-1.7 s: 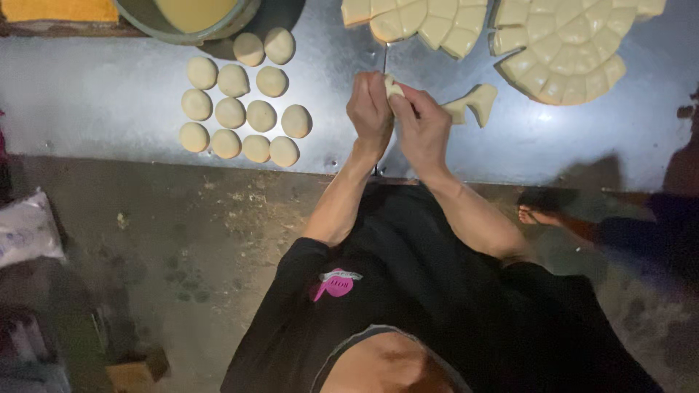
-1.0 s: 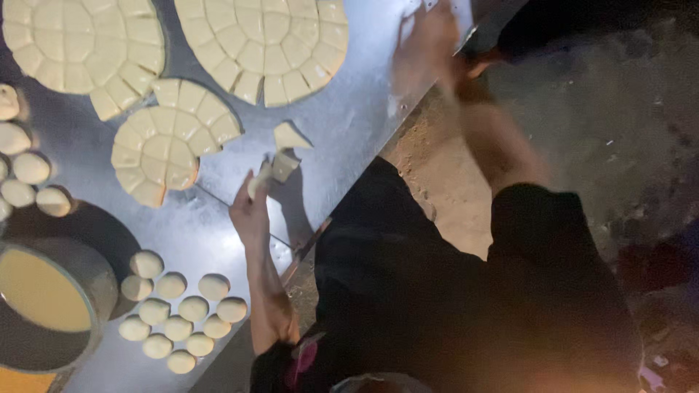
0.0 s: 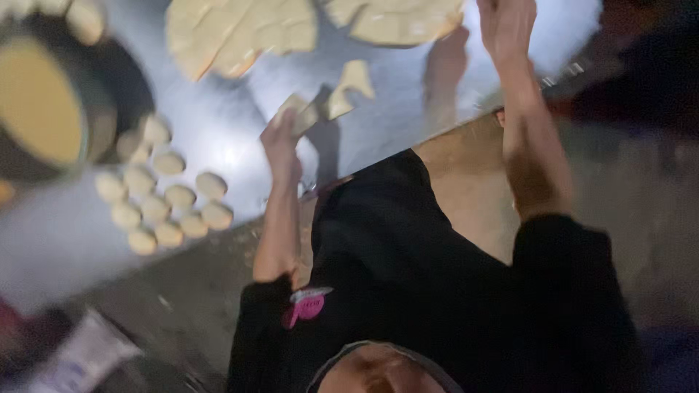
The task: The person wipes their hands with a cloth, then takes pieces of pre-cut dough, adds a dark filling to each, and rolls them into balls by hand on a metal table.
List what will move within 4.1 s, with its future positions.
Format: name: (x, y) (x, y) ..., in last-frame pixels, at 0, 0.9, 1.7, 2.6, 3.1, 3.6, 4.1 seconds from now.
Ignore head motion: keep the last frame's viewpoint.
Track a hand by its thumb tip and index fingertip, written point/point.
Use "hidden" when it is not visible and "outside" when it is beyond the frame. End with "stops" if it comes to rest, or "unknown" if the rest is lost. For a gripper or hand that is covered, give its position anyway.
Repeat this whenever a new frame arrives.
dough piece: (298, 114) (236, 148) (213, 147) (301, 175) (244, 156) (197, 141) (197, 141)
dough piece: (340, 104) (340, 104) (340, 104) (340, 104) (340, 104) (271, 139) (262, 210)
dough piece: (357, 77) (357, 77) (357, 77) (357, 77) (357, 77) (340, 157) hidden
left hand: (287, 115)/(293, 107) (241, 157)/(227, 134) (173, 151)/(203, 134) (204, 225)/(209, 214) (288, 114)/(280, 107) (270, 152)/(268, 145) (253, 202)/(260, 199)

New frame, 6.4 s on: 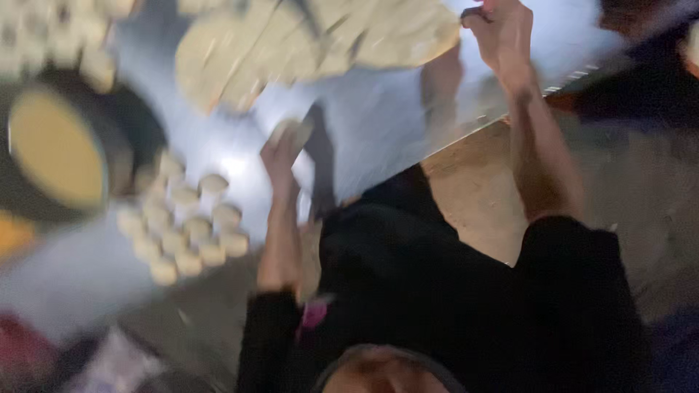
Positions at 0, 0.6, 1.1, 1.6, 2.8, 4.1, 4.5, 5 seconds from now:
dough piece: (291, 134) (259, 162) (233, 201) (225, 177) hidden (179, 151) stops
dough piece: hidden (301, 84) (301, 84) (301, 84) hidden (170, 248) (294, 116) (315, 110)
left hand: (288, 136)/(291, 128) (255, 174)/(251, 158) (201, 224)/(213, 204) (173, 192)/(208, 166) (269, 128)/(262, 117) (196, 208)/(214, 203) (282, 126)/(289, 116) (302, 122)/(301, 111)

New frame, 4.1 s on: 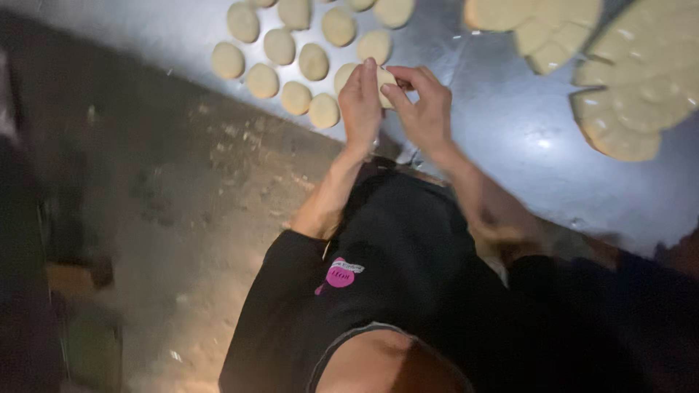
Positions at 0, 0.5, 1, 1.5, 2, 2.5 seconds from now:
dough piece: (386, 86) (622, 111) (588, 115) (577, 110) (552, 93) (466, 116)
left hand: (371, 67)/(382, 80) (518, 91)/(526, 89) (521, 104)/(520, 93) (512, 98)/(513, 91) (497, 93)/(502, 80) (458, 106)/(465, 80)
right hand: (386, 91)/(391, 75) (516, 129)/(546, 109) unknown

